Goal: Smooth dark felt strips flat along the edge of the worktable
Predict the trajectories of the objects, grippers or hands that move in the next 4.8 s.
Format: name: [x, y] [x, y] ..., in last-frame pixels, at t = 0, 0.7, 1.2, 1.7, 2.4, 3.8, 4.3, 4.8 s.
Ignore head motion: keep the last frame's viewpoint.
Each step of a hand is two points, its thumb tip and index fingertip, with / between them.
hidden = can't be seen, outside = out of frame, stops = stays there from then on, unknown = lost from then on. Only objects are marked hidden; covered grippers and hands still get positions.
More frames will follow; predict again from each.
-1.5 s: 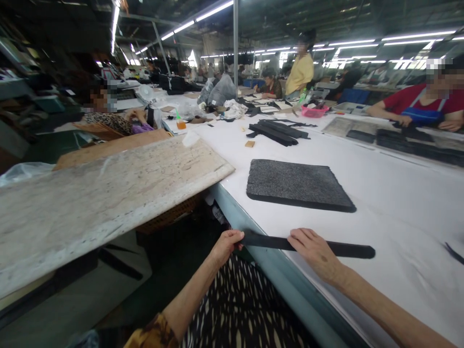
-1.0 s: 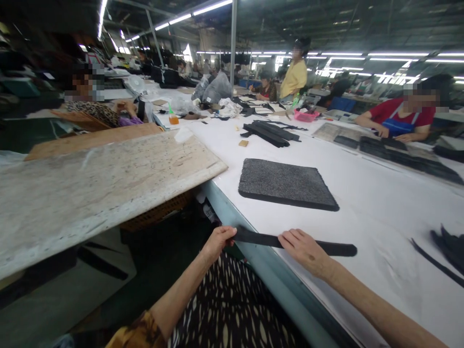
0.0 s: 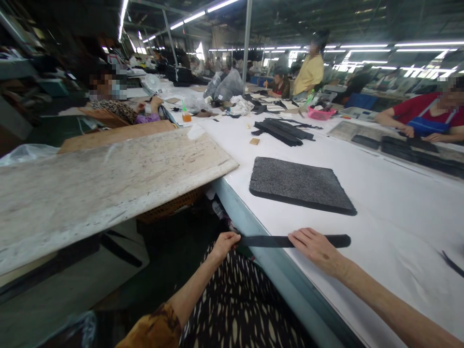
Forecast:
long dark felt strip: [281, 242] [268, 242] [273, 241] [268, 241] [244, 244] [305, 231] hidden hidden
left hand: [242, 235]/[238, 244] [235, 238]/[229, 248] [268, 236]/[264, 247] [269, 238]/[264, 245] [244, 241]/[238, 251] [257, 229]/[254, 237] [251, 230]/[249, 239] [262, 225]/[264, 231]
right hand: [299, 240]/[287, 237] [287, 239]/[280, 240] [282, 238]/[278, 241] [308, 239]/[297, 237] [291, 238]/[284, 238] [353, 228]/[373, 238] unknown

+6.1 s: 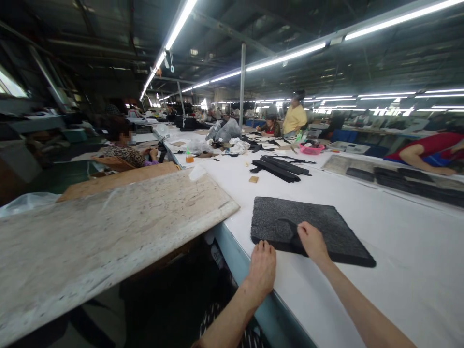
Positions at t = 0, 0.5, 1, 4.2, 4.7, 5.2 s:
long dark felt strip: [308, 242] [345, 261] [401, 289] [349, 294] [326, 291] [346, 295]
left hand: [269, 267]/[272, 247] [270, 263]/[273, 246] [288, 271]/[293, 276] [285, 269]/[281, 257] [269, 272]/[269, 255] [289, 279]/[292, 268]

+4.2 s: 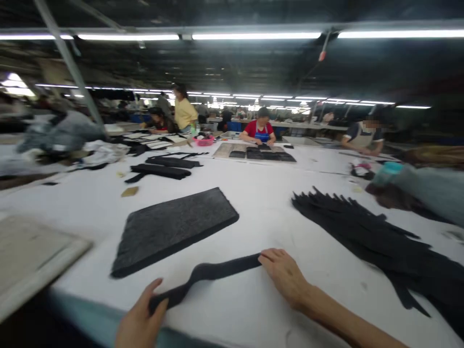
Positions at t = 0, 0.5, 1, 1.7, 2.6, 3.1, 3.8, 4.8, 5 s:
long dark felt strip: [221, 270] [207, 281] [222, 271] [219, 271] [219, 271] [218, 270] [221, 272] [200, 295] [200, 298]
left hand: [159, 298]/[159, 284] [133, 322]/[139, 297] [168, 304]/[173, 286] [159, 315]/[166, 290] [146, 314]/[156, 319] [147, 331]/[157, 323] outside/[151, 324] outside outside
right hand: [268, 265]/[259, 267] [253, 272]/[238, 266] [257, 242]/[255, 246] [180, 295]/[169, 291] [179, 291]/[175, 298] [180, 298]/[175, 302] [187, 297]/[171, 304] [185, 310]/[174, 317] [195, 301]/[184, 309]

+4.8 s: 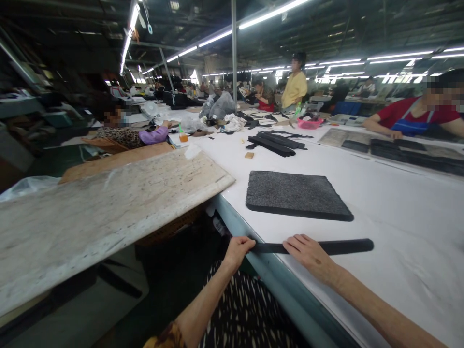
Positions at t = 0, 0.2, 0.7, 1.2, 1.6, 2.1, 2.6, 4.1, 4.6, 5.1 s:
long dark felt strip: [306, 247] [305, 249] [274, 254] [250, 264] [254, 266] [250, 264] [242, 263] hidden hidden hidden
left hand: [256, 241]/[254, 250] [250, 243]/[248, 251] [231, 250]/[228, 258] [218, 257]/[219, 262] [272, 253]/[270, 260] [266, 256]/[262, 262] [250, 259]/[247, 268] unknown
right hand: [292, 248]/[283, 246] [302, 248]/[290, 247] [308, 251]/[296, 250] [285, 254]/[280, 256] [286, 254]/[283, 258] [291, 253]/[286, 253] [303, 252]/[293, 252] unknown

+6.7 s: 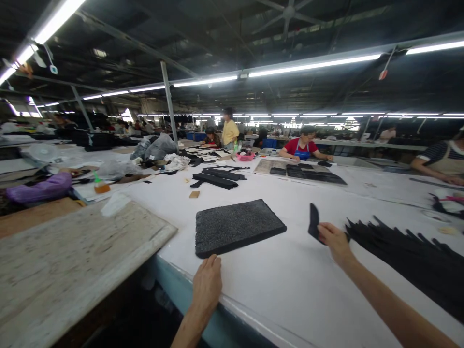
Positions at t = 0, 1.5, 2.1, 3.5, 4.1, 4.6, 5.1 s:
long dark felt strip: [316, 228] [273, 274] [274, 273] [260, 284] [241, 309] outside [219, 327]
left hand: [217, 266]/[224, 265] [220, 294]/[226, 301] [224, 310]/[227, 307] [208, 309]/[206, 326] [188, 338]/outside outside unknown
right hand: [317, 224]/[318, 227] [239, 288]/[236, 292] [245, 293]/[237, 292] [246, 291]/[237, 294] [257, 293]/[247, 298] [232, 312]/[232, 315] [229, 311]/[232, 314]

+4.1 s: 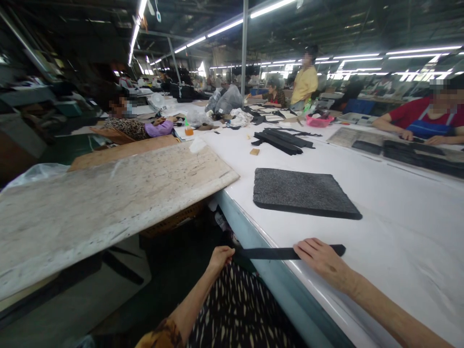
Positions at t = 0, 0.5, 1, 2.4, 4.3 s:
long dark felt strip: [283, 253] [248, 261] [263, 254] [245, 271] hidden
left hand: [238, 248]/[232, 257] [227, 254]/[218, 265] unknown
right hand: [305, 252]/[292, 249] [276, 252]/[275, 253] [274, 249]/[275, 252] [319, 254]/[304, 252] unknown

